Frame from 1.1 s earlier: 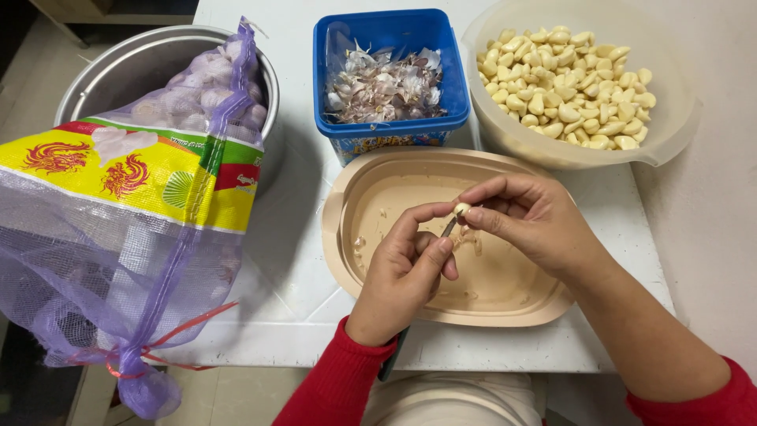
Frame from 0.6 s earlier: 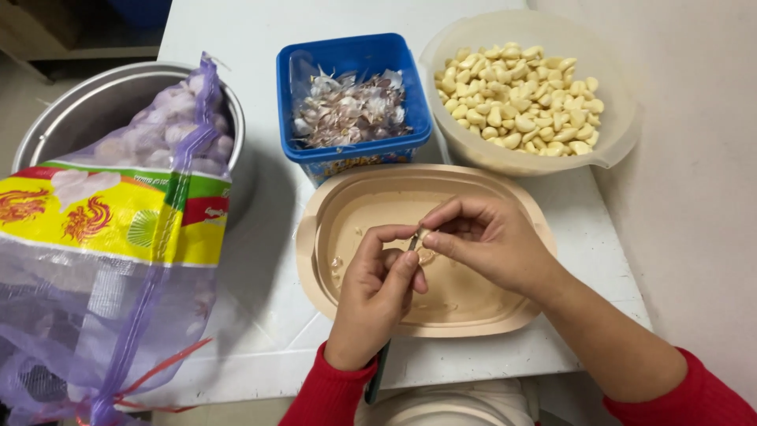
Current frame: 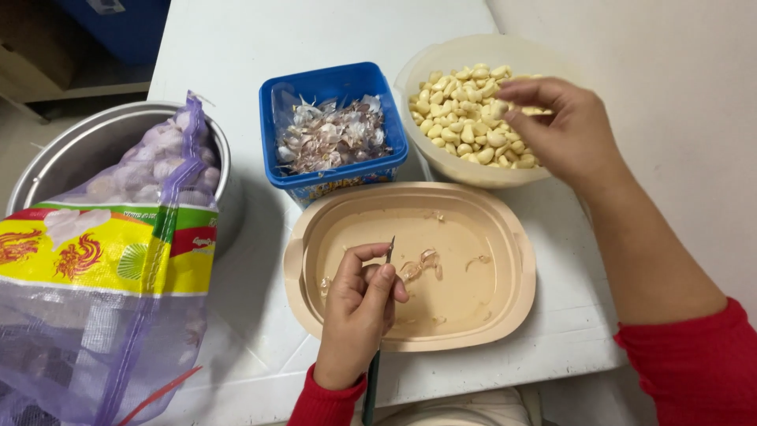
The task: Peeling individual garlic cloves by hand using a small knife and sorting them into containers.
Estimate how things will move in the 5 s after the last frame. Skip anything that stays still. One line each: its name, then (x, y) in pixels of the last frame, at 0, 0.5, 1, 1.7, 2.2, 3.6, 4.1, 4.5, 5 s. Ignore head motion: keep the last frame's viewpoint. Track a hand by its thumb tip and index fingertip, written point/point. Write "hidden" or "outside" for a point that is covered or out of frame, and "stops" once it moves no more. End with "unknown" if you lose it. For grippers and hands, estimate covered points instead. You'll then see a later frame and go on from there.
small knife with dark handle: (388, 259) (390, 257) (394, 260) (393, 263) (395, 265) (385, 282) (383, 277) (374, 270) (380, 271)
peeled garlic clove: hidden hidden (466, 108) (404, 230) (410, 235) (406, 247) (404, 250) stops
left hand: (387, 266)/(393, 254) (389, 265)/(387, 251) (392, 268)/(388, 238) (392, 272)/(395, 237) (394, 272)/(397, 237) (386, 290)/(385, 253) (383, 284)/(388, 255) (370, 278)/(378, 256) (378, 280)/(385, 257)
right hand: (503, 113)/(496, 98) (461, 110)/(451, 102) (472, 102)/(466, 86) (415, 225)/(402, 209) (410, 250)/(409, 216) (409, 254)/(406, 236) stops

